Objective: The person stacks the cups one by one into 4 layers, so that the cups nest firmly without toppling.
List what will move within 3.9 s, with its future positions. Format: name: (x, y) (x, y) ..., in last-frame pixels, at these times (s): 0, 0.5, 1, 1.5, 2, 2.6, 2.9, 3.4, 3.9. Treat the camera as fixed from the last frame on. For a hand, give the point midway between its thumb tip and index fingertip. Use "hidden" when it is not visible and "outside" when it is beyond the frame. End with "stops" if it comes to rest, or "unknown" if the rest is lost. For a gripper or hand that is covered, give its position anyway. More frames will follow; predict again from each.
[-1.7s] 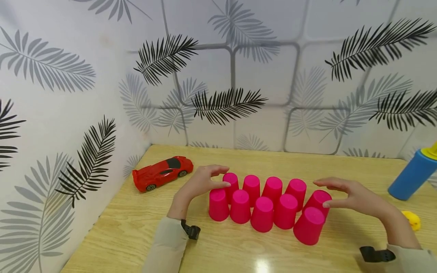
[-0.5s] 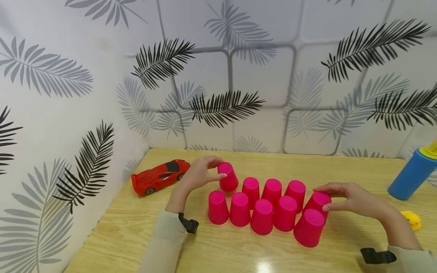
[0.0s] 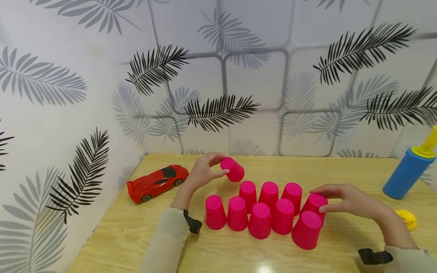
pink plastic cup: (233, 169) (239, 173) stops
pink plastic cup: (314, 205) (314, 205) (314, 205) (314, 205) (319, 201) (302, 169) (281, 166) (264, 171) (260, 172)
left hand: (228, 162) (234, 166) (240, 163) (242, 161) (227, 162) (217, 190) (217, 194) stops
right hand: (308, 195) (309, 195) (310, 195) (310, 195) (316, 188) (305, 165) (283, 161) (265, 164) (259, 165)

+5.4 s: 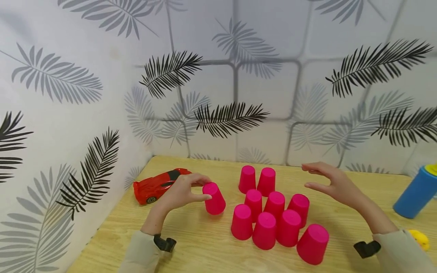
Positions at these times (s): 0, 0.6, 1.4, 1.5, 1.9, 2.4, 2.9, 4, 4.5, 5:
pink plastic cup: (214, 198) (237, 162) (287, 170) (287, 172) (288, 180) stops
pink plastic cup: (313, 243) (313, 243) (314, 244) (314, 244) (314, 244) (315, 245) (315, 244) (339, 201) (318, 184) (309, 186)
left hand: (213, 187) (231, 155) (282, 163) (283, 165) (286, 172) (285, 175) (286, 172) (256, 160) (251, 186) (253, 191)
right hand: (298, 174) (311, 215) (310, 228) (310, 228) (311, 227) (312, 228) (312, 228) (341, 195) (317, 180) (309, 179)

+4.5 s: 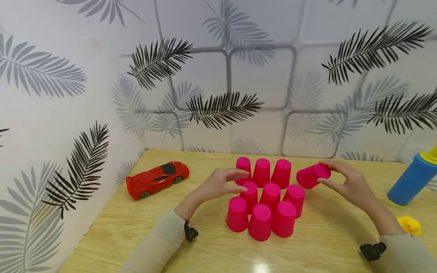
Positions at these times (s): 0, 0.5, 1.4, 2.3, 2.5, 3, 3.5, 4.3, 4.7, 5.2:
pink plastic cup: (313, 175) (305, 177) stops
pink plastic cup: (249, 195) (249, 195) (249, 195) (236, 156) (243, 150) (252, 151) stops
pink plastic cup: (294, 199) (294, 199) (294, 199) (294, 199) (294, 199) (295, 199) (295, 199) (297, 200) (307, 191) (320, 163)
left hand: (246, 179) (248, 184) (248, 185) (233, 149) (238, 144) (250, 143) (252, 142) (247, 139) (230, 145) (232, 174)
right hand: (313, 171) (304, 170) (298, 166) (301, 181) (297, 185) (292, 189) (292, 190) (294, 190) (309, 182) (322, 160)

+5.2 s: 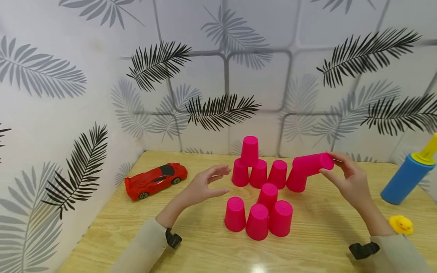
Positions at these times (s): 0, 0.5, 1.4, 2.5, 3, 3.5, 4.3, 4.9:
pink plastic cup: (315, 164) (302, 154) (294, 153) stops
pink plastic cup: (235, 214) (235, 214) (234, 214) (224, 183) (246, 143) (272, 140) (273, 154) (273, 153)
left hand: (229, 175) (235, 197) (234, 200) (221, 172) (239, 140) (267, 137) (272, 149) (272, 145)
right hand: (317, 161) (305, 149) (292, 145) (313, 156) (299, 186) (282, 203) stops

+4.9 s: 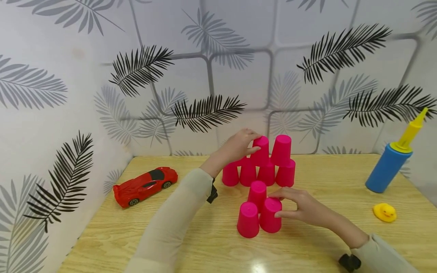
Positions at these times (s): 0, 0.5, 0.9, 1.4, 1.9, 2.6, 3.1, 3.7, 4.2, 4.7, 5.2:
pink plastic cup: (270, 215) (274, 215) (295, 188) (304, 143) (287, 124) (276, 124) stops
pink plastic cup: (248, 220) (248, 220) (248, 220) (248, 220) (247, 219) (247, 219) (246, 219) (229, 190) (217, 137) (239, 123) (247, 126)
left hand: (258, 143) (257, 141) (243, 145) (241, 180) (245, 205) (244, 205) (245, 205) (226, 179) (212, 131) (234, 117) (245, 118)
right hand: (269, 202) (273, 201) (298, 178) (310, 140) (291, 120) (275, 116) (272, 116) (293, 124) (284, 154) (257, 178) (253, 186)

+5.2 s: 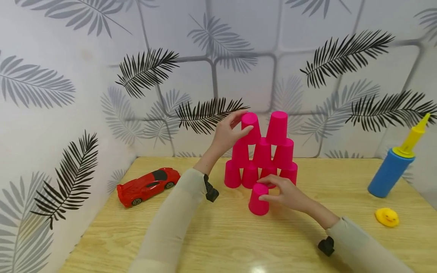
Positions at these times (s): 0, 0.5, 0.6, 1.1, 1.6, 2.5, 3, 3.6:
pink plastic cup: (259, 199) (259, 199) (259, 199) (262, 194) (277, 166) (291, 98) (274, 98) (266, 99)
left hand: (249, 121) (249, 119) (249, 120) (237, 132) (231, 156) (232, 163) stops
right hand: (256, 187) (256, 188) (257, 188) (262, 182) (282, 158) (296, 93) (277, 90) (266, 89)

